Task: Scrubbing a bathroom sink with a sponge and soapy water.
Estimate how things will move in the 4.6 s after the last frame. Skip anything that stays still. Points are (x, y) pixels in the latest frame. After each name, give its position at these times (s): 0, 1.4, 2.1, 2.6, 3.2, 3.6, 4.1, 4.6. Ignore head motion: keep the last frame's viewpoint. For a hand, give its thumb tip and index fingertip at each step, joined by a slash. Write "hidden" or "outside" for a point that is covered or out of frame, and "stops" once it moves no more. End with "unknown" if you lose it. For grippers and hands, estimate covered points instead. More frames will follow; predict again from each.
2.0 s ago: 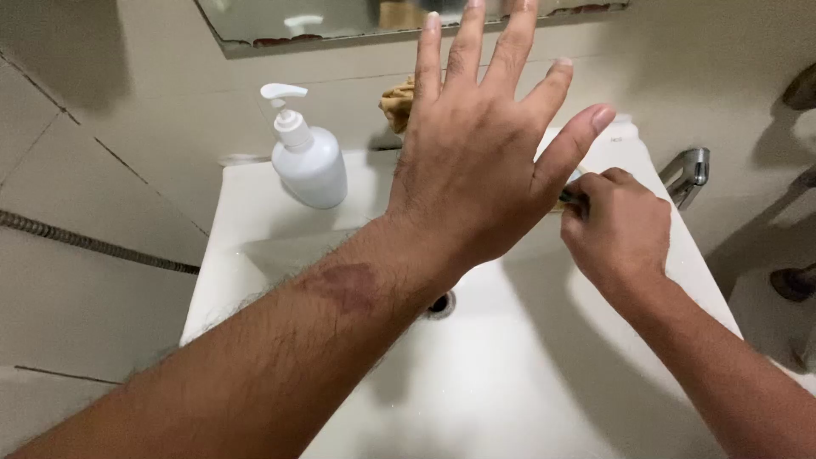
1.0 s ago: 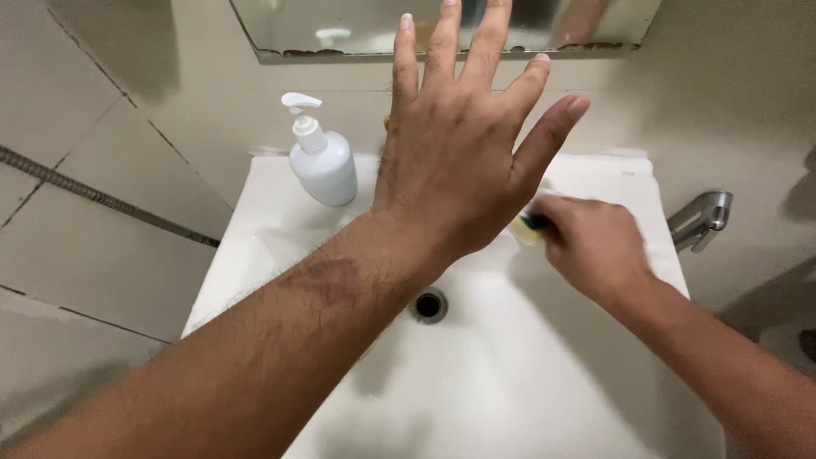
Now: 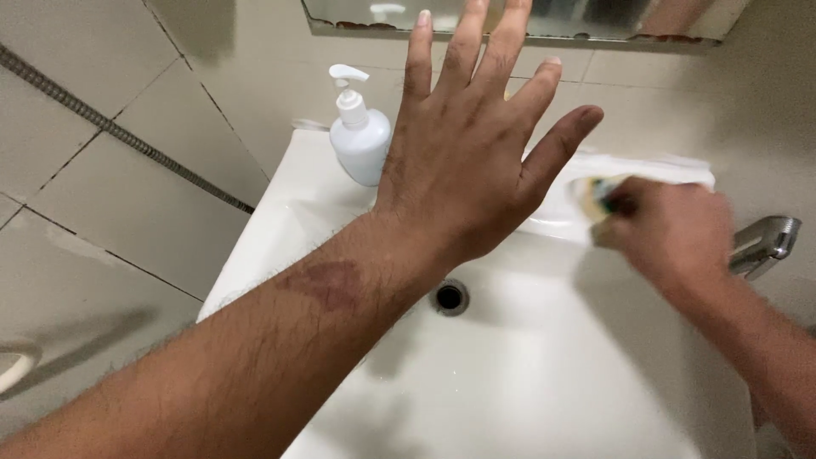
yellow and green sponge: (597, 199) hidden (632, 244) (642, 233) (599, 222) (637, 210) (633, 194) (631, 206)
left hand: (586, 124)/(544, 64) (609, 139)/(566, 87) (612, 144)/(572, 94) (611, 137)/(566, 89) (582, 145)/(543, 106) (596, 144)/(551, 99) (626, 134)/(580, 82) (625, 131)/(583, 81)
right hand: (601, 237)/(615, 205) (542, 225)/(557, 220) (647, 272)/(653, 253) (628, 260)/(646, 245) (590, 235)/(608, 234) (635, 234)/(654, 221) (639, 217)/(641, 204) (647, 231)/(648, 218)

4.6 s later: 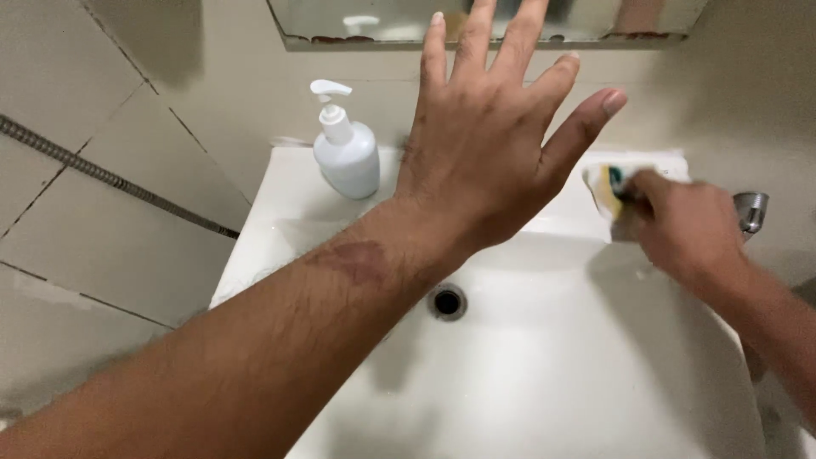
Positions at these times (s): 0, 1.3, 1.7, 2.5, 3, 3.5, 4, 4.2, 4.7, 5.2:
yellow and green sponge: (608, 189) (612, 199) (611, 242) (627, 209) (623, 214) (612, 202) (576, 213) (601, 191) (544, 225) (524, 221)
left hand: (614, 107)/(566, 68) (609, 113)/(565, 74) (609, 113)/(567, 73) (622, 111)/(573, 78) (614, 112)/(565, 83) (611, 116)/(560, 86) (590, 111)/(542, 70) (576, 115)/(530, 80) (579, 124)/(531, 90) (543, 119)/(502, 83)
right hand: (625, 210)/(625, 198) (646, 225)/(639, 210) (642, 261)/(635, 247) (651, 230)/(647, 213) (650, 236)/(643, 212) (642, 223)/(640, 202) (599, 232)/(596, 213) (607, 218)/(619, 208) (541, 232)/(542, 234) (517, 229)/(512, 233)

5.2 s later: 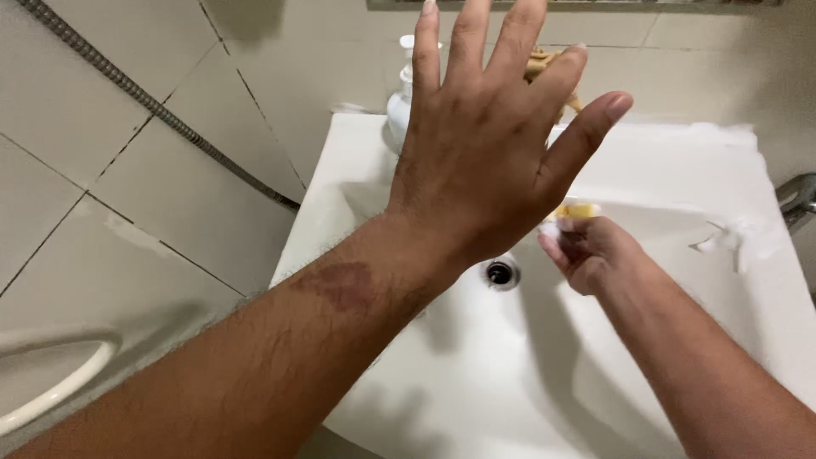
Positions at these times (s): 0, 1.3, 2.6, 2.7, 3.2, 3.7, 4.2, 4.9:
yellow and green sponge: (575, 213) (483, 219) hidden hidden (468, 217) (406, 214) (424, 241) (437, 180)
left hand: (619, 109)/(567, 57) (430, 128)/(397, 59) (305, 122)/(275, 66) (307, 118)/(279, 63) (312, 127)/(286, 76) (316, 126)/(300, 81) (320, 128)/(299, 86) (347, 119)/(323, 80)
right hand: (566, 222)/(559, 225) (496, 220)/(481, 223) (330, 189)/(329, 193) (312, 182)/(309, 186) (479, 221)/(464, 224) (398, 222)/(401, 222) (446, 243)/(435, 247) (432, 190)/(437, 194)

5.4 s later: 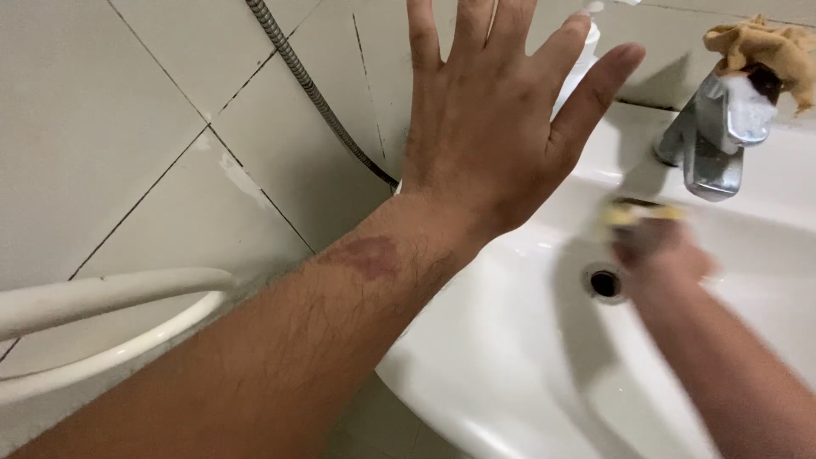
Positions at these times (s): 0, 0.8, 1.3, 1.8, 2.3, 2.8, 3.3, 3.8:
yellow and green sponge: (643, 214) hidden hidden hidden (662, 222) (761, 224) (812, 227) (802, 231)
left hand: (630, 74)/(578, 23) (561, 88)/(512, 44) (575, 86)/(527, 45) (586, 90)/(529, 51) (625, 97)/(567, 49) (699, 106)/(636, 49) outside/(728, 42) outside/(782, 48)
right hand: (647, 220)/(645, 223) (487, 198)/(495, 203) (414, 217)/(443, 208) (454, 191)/(474, 184) (678, 219)/(673, 232) (778, 229)/(773, 236) (813, 232)/outside outside

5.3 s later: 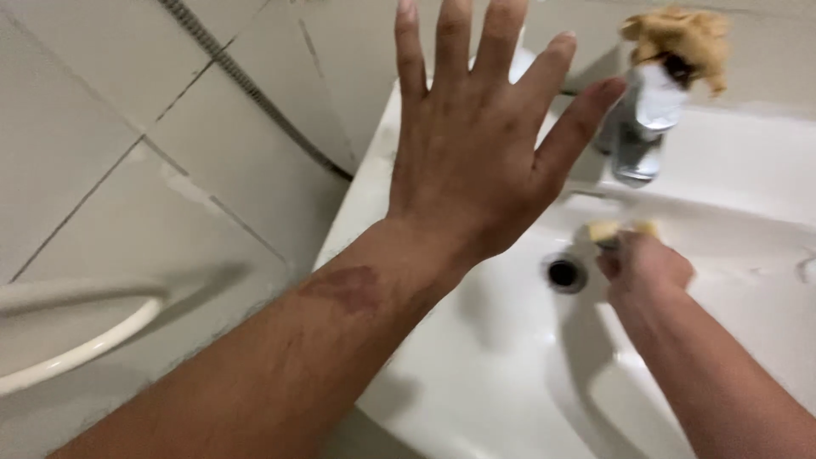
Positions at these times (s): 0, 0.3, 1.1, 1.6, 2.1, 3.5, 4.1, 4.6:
yellow and green sponge: (621, 232) (514, 211) hidden hidden hidden hidden hidden hidden
left hand: (611, 103)/(556, 44) (510, 108)/(467, 54) (429, 114)/(394, 68) (332, 127)/(305, 87) (300, 144)/(277, 104) (354, 168)/(323, 115) (367, 168)/(330, 111) (391, 176)/(354, 118)
right hand: (639, 234)/(635, 247) (509, 215)/(507, 218) (360, 207)/(378, 185) (345, 211)/(353, 210) (334, 208)/(349, 199) (343, 215)/(358, 207) (340, 238)/(342, 217) (291, 233)/(299, 189)

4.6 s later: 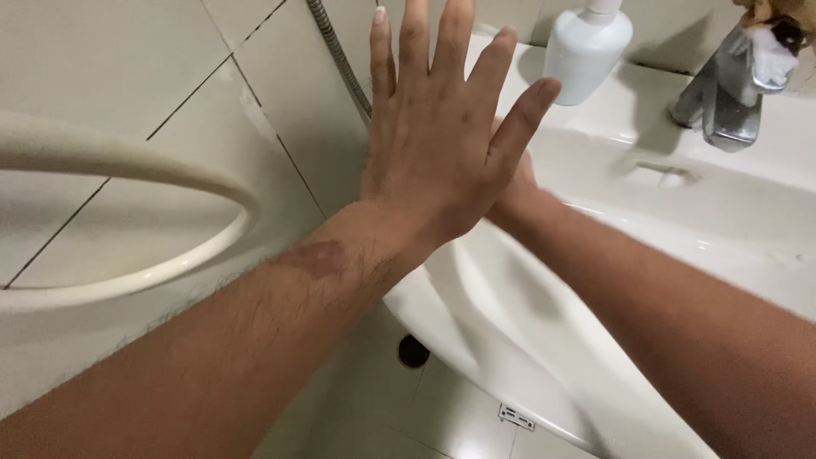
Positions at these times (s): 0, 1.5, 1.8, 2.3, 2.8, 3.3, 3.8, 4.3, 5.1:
yellow and green sponge: hidden (411, 315) (394, 329) (363, 353) (380, 387) (444, 402) (507, 418) outside outside
left hand: (553, 93)/(502, 32) (473, 160)/(425, 100) (409, 192)/(366, 130) (375, 252)/(347, 179) (371, 268)/(345, 182) (412, 277)/(382, 191) (533, 330)/(487, 213) (774, 433)/(685, 272) outside
right hand: (400, 158)/(411, 114) (429, 328)/(433, 323) (368, 280)/(379, 279) (387, 370)/(376, 356) (411, 411)/(412, 402) (362, 313)/(375, 300) (531, 453)/(533, 455) outside outside

